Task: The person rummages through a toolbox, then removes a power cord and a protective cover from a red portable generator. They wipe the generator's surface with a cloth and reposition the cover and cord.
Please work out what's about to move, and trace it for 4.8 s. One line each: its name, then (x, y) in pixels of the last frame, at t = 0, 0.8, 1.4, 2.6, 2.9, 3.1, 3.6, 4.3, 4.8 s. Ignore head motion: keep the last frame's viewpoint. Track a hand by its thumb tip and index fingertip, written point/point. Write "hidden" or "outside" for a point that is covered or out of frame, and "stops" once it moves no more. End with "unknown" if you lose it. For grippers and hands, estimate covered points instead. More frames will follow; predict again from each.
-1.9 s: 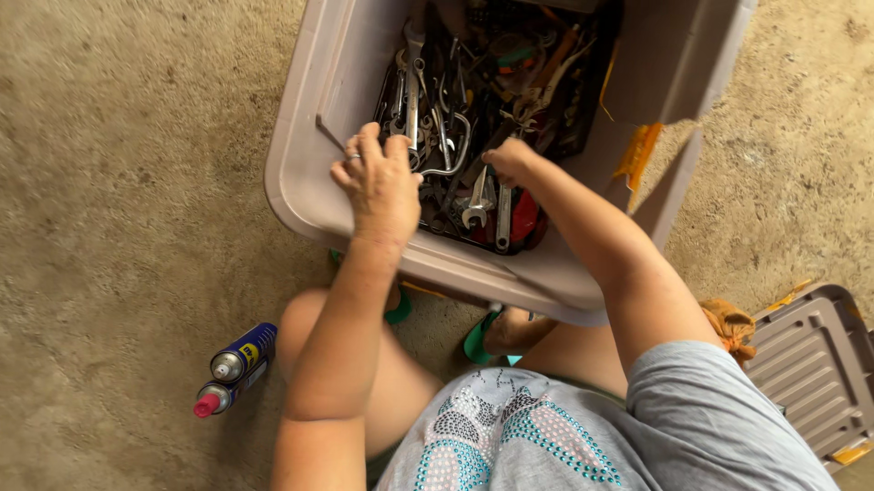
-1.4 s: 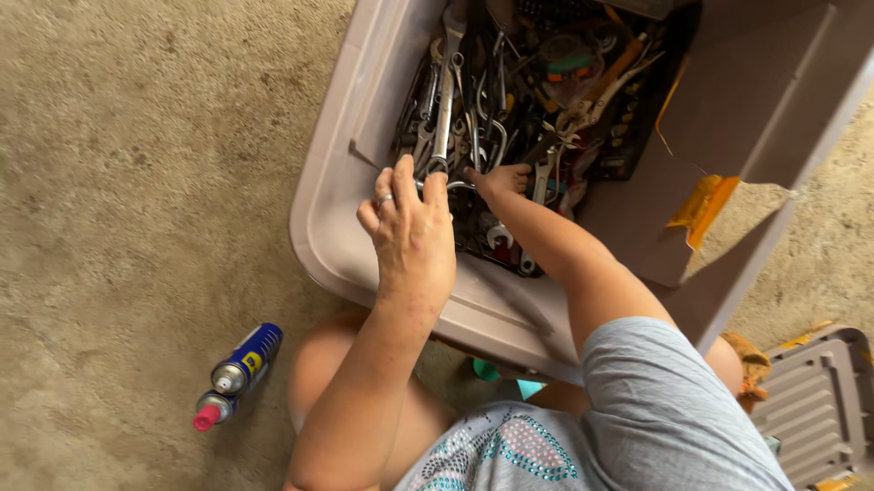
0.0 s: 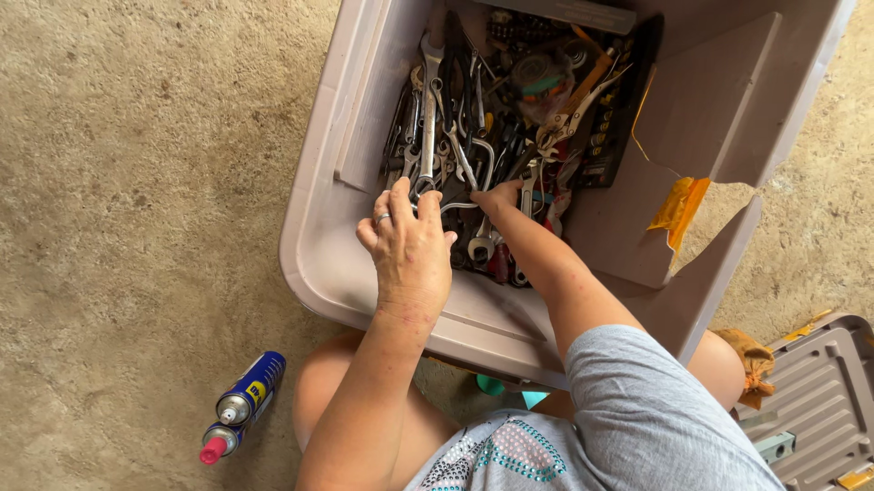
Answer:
mirrored sunglasses: hidden hidden (517, 167) outside outside outside outside (788, 486) (718, 426)
left hand: (452, 237)/(434, 197) (470, 237)/(451, 198) (493, 247)/(480, 207) (686, 366)/(683, 322) (809, 439)/(809, 400) (831, 487)/(822, 456) outside (718, 488)/(736, 446) outside/(799, 456)
right hand: (473, 196)/(520, 184) (488, 159)/(518, 146) (510, 153)/(508, 157) (838, 336)/(804, 323) outside outside (801, 462)/(824, 452) (726, 453)/(708, 436) (675, 414)/(699, 431)

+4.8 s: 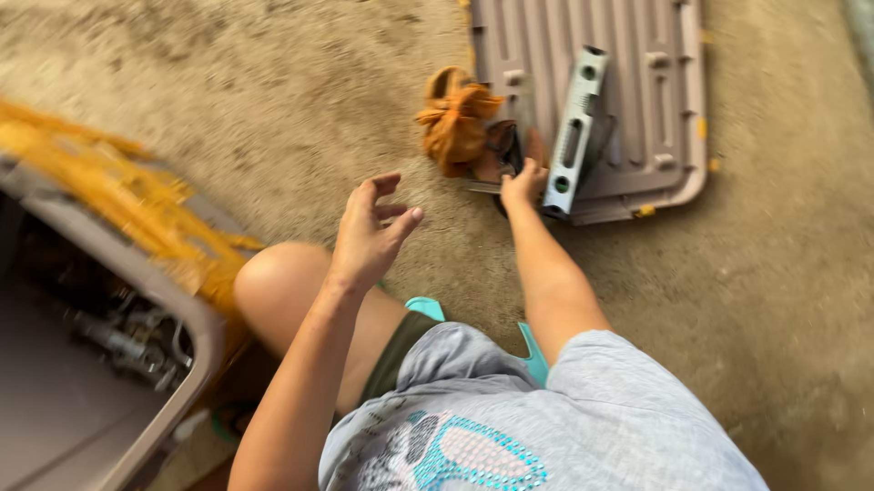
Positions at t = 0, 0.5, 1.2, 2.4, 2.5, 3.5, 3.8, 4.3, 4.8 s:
mirrored sunglasses: (501, 153) (481, 162) hidden hidden hidden hidden hidden hidden hidden
left hand: (419, 213)/(396, 176) (134, 339)/(69, 326) (6, 427)/outside (0, 469)/outside (3, 469)/outside (12, 461)/outside outside (2, 462)/outside (13, 437)/outside
right hand: (505, 174)/(531, 156) (376, 128)/(382, 91) (134, 302)/(135, 286) (168, 286)/(153, 268) (174, 288)/(172, 276) (180, 304)/(134, 270) (160, 318)/(168, 313) (159, 335)/(165, 334) (111, 331)/(118, 330)

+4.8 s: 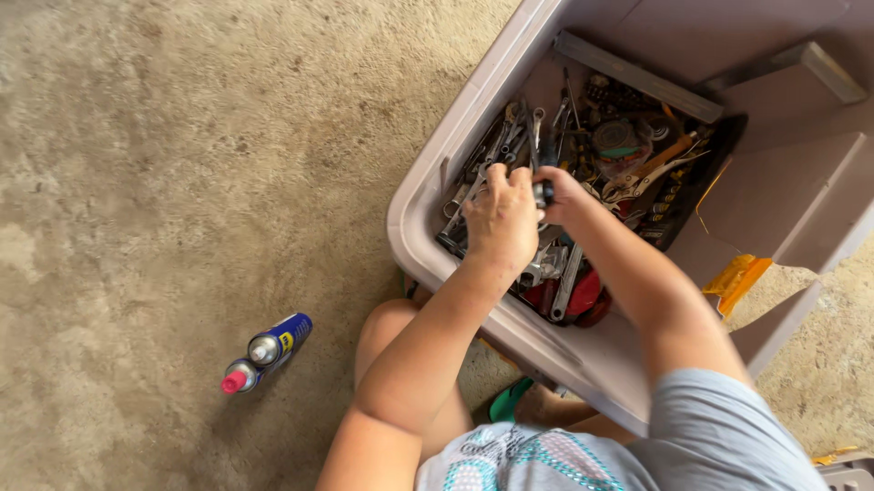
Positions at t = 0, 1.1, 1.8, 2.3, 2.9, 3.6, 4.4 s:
large wrench and black pliers: (544, 166) (585, 182) (569, 142) (577, 134) (570, 156) (596, 225) outside
bent metal crank handle: (546, 216) (546, 216) (546, 216) (546, 216) (546, 216) (644, 164) outside
left hand: (533, 210)/(518, 182) (601, 194)/(591, 173) (545, 186)/(540, 169) (551, 194)/(545, 182) (560, 195)/(549, 181) (593, 194)/(580, 183) outside
right hand: (532, 176)/(530, 180) (541, 280)/(540, 224) (531, 208)/(560, 199) (544, 210)/(559, 204) (560, 198)/(571, 201) (615, 187)/(603, 191) outside

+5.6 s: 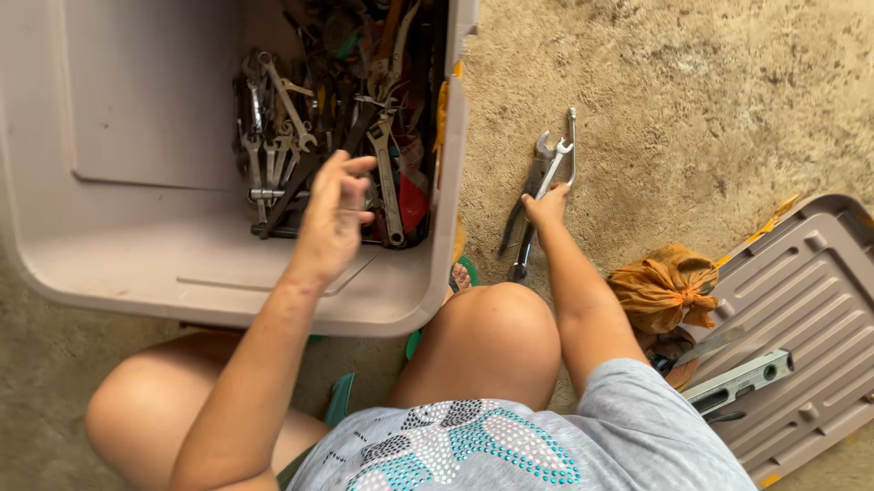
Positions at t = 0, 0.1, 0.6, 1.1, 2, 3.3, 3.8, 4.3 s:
large wrench and black pliers: (531, 202) (496, 270) stops
bent metal crank handle: (572, 175) (553, 266) stops
left hand: (347, 183)/(362, 162) (359, 192)/(384, 176) (313, 210)/(337, 178) (204, 192)/(160, 151) outside outside outside outside
right hand: (524, 194)/(556, 185) (527, 185)/(552, 176) (513, 37)/(526, 2) (243, 144)/(228, 142) outside outside outside outside

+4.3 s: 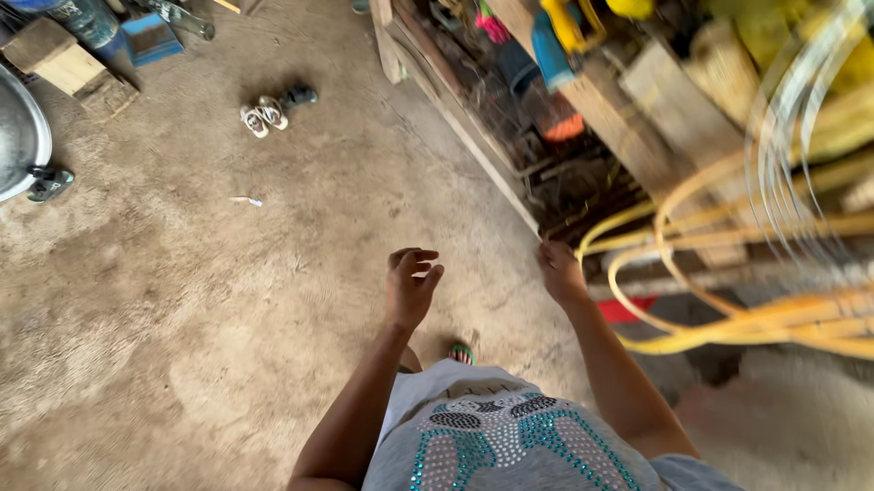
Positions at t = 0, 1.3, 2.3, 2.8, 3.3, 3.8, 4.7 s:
blue cloth: hidden outside (500, 443) outside outside outside outside
left hand: (438, 267)/(434, 257) outside (525, 435)/(538, 436) outside outside outside outside
right hand: (540, 254)/(541, 251) outside (499, 467)/(518, 468) outside outside outside outside

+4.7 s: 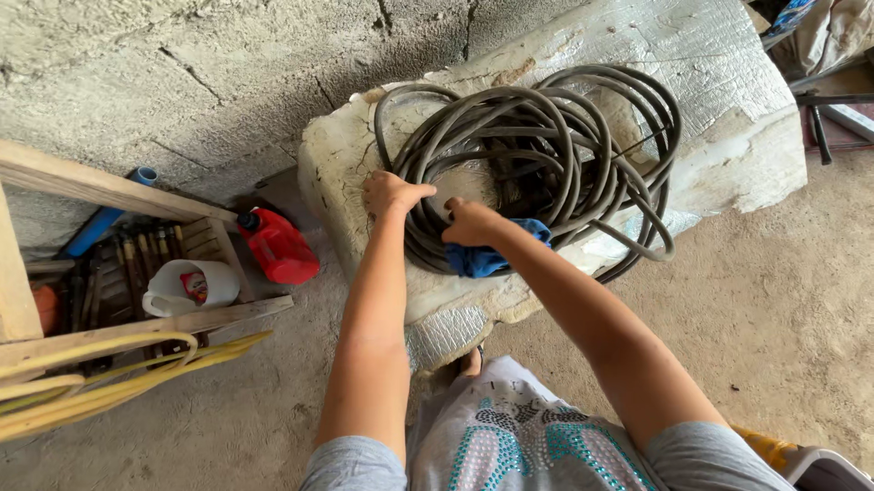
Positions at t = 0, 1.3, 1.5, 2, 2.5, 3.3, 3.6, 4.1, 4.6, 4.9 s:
blue cloth: (489, 252) (676, 289) (812, 376) outside (580, 480) outside (405, 488) (450, 457) (613, 299) (648, 214)
large coil of gray power cord: (519, 170) (631, 147) (742, 197) (785, 392) (554, 400) (411, 424) (395, 425) (375, 435) stops
left hand: (433, 188)/(373, 176) (708, 269)/(719, 185) outside outside/(845, 438) (584, 457)/(556, 413) (375, 457)/(361, 450) (379, 445)/(352, 449) (426, 459)/(406, 437) (552, 275)/(539, 255) (559, 155)/(518, 149)
right hand: (446, 235)/(448, 204) (687, 226)/(669, 175) (844, 300)/(826, 233) (808, 461)/(789, 412) (569, 444)/(561, 427) (379, 480)/(382, 449) (376, 476)/(373, 449) (440, 430)/(428, 414) (627, 269)/(624, 251) (652, 173)/(678, 147)

